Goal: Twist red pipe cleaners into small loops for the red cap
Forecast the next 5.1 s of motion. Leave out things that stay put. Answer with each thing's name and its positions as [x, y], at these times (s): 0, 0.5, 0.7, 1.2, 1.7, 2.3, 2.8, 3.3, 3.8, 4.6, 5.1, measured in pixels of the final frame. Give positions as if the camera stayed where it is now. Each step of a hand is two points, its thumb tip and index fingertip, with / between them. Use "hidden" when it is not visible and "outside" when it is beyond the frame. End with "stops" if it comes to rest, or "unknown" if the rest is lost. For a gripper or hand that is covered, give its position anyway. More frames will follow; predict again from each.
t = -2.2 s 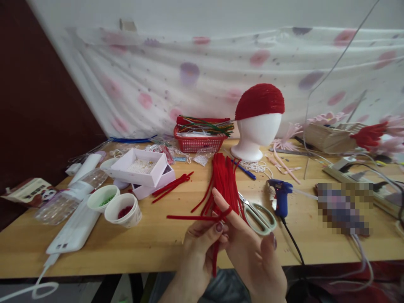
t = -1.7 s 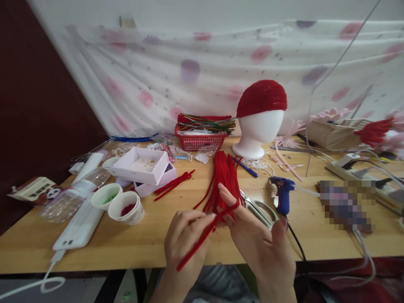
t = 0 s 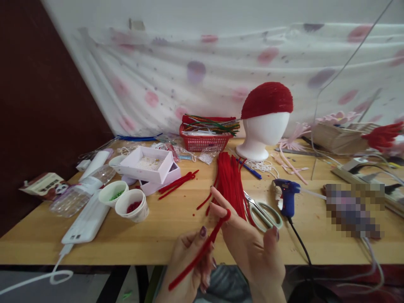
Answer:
red pipe cleaner: [207, 242] [218, 235] [214, 233] [205, 240] [219, 248] [221, 240] [224, 253] [208, 231] [208, 243] [209, 216] [217, 237]
left hand: [210, 225]/[213, 248] [218, 236]/[216, 233] [218, 234]/[221, 233] [205, 239]/[211, 228] [209, 237]/[215, 269] [208, 234]/[214, 254] [209, 234]/[223, 257] [209, 231]/[213, 230] [208, 234]/[214, 228] [204, 221]/[209, 223] [218, 230]/[237, 253]
right hand: [279, 226]/[214, 207] [279, 230]/[210, 211] [285, 242]/[213, 208] [290, 227]/[219, 201] [281, 244]/[210, 210] [271, 255]/[211, 217] [261, 251]/[207, 221] [264, 236]/[215, 204] [270, 213]/[217, 202] [244, 245]/[214, 204] [282, 219]/[217, 197]

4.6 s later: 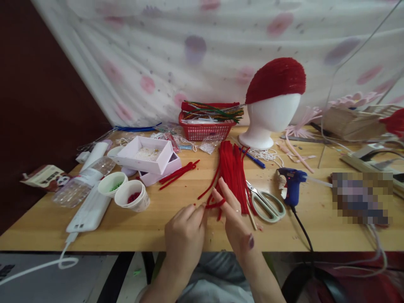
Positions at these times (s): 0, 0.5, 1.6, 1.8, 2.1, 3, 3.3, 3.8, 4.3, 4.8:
red pipe cleaner: [210, 207] [217, 228] [220, 227] [221, 236] [226, 234] [225, 233] [218, 215] [218, 229] [227, 229] [227, 231]
left hand: [204, 211]/[210, 213] [218, 221]/[238, 243] [219, 218]/[240, 254] [215, 225]/[232, 254] [227, 235]/[220, 247] [227, 234]/[222, 243] [216, 220]/[212, 236] [209, 223]/[215, 247] [231, 245]/[213, 245] [231, 243]/[220, 257]
right hand: [245, 237]/[214, 194] [288, 211]/[217, 188] [297, 214]/[226, 190] [293, 209]/[226, 193] [279, 201]/[221, 193] [285, 203]/[227, 193] [293, 228]/[232, 191] [303, 215]/[235, 192] [302, 217]/[233, 190] [290, 214]/[228, 192]

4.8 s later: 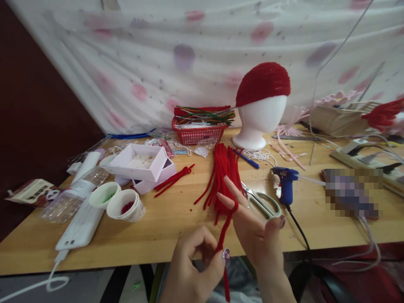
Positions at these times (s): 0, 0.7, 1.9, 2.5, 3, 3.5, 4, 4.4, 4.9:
red pipe cleaner: [222, 236] [233, 235] [220, 236] [216, 212] [222, 212] [226, 227] [219, 219] [218, 233] [216, 247]
left hand: [227, 248]/[217, 263] [233, 245]/[222, 264] [221, 238]/[212, 267] [208, 223]/[206, 233] [211, 209]/[209, 223] [215, 231]/[226, 232] [208, 230]/[205, 225] [200, 266]/[213, 260] [193, 226]/[195, 231]
right hand: [282, 215]/[222, 196] [280, 217]/[228, 189] [289, 218]/[227, 193] [301, 219]/[233, 194] [303, 220]/[235, 196] [311, 235]/[235, 209] [235, 225]/[239, 190] [236, 214]/[223, 195] [239, 248]/[243, 284]

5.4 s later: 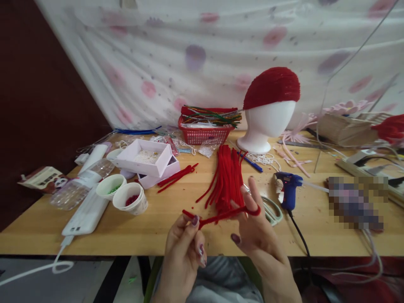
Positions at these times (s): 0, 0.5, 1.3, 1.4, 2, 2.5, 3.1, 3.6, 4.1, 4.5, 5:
red pipe cleaner: [221, 217] [206, 224] [209, 223] [210, 226] [222, 219] [216, 231] [222, 209] [223, 228] [252, 232] [262, 193] [238, 202]
left hand: [201, 222]/[199, 226] [186, 214]/[181, 219] [187, 218]/[183, 224] [187, 211]/[180, 217] [191, 232]/[186, 238] [183, 205]/[180, 211] [194, 227]/[190, 233] [191, 209]/[185, 219] [215, 243]/[211, 241] [222, 236]/[226, 240] [209, 213]/[221, 226]
right hand: [237, 230]/[244, 196] [249, 224]/[234, 235] [250, 218]/[231, 218] [243, 223]/[236, 242] unknown

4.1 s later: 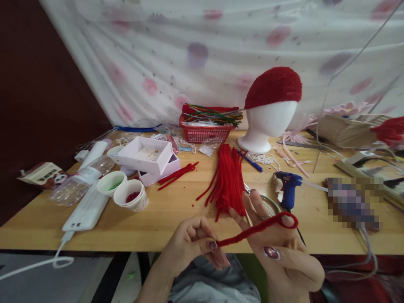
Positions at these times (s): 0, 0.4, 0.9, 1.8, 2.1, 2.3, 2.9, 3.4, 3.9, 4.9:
red pipe cleaner: [254, 230] [264, 192] [240, 201] [229, 205] [225, 218] [314, 231] [239, 222] [223, 212] [227, 225] [228, 210]
left hand: [216, 240]/[212, 238] [223, 234]/[226, 238] [211, 211]/[222, 224] [204, 220]/[200, 236] [194, 208]/[189, 222] [194, 214]/[190, 227] [238, 225]/[240, 233] [215, 209]/[220, 229] [230, 227]/[220, 248] [229, 210]/[232, 230]
right hand: [272, 248]/[282, 224] [279, 236]/[287, 185] [259, 221]/[269, 188] [261, 202]/[247, 185] [255, 211]/[256, 227] [274, 220]/[283, 228] [238, 208]/[243, 217] [235, 204]/[235, 209] [226, 214]/[237, 226] [241, 192]/[233, 198]

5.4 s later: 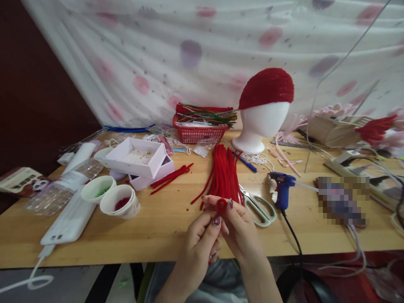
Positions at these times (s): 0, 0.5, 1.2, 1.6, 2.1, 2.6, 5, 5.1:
red pipe cleaner: [220, 213] [222, 216] [221, 220] [225, 219] [209, 216] [198, 210] [171, 176] [171, 176]
left hand: [220, 213]/[224, 232] [222, 220]/[224, 237] [222, 220]/[229, 227] [218, 234]/[226, 249] [205, 233]/[213, 229] [189, 222]/[191, 215] [179, 195]/[182, 184] [179, 196]/[184, 187]
right hand: [225, 201]/[210, 204] [227, 204]/[217, 212] [219, 211]/[211, 209] [230, 201]/[222, 201] [215, 194]/[211, 191] [212, 185]/[208, 184] unknown

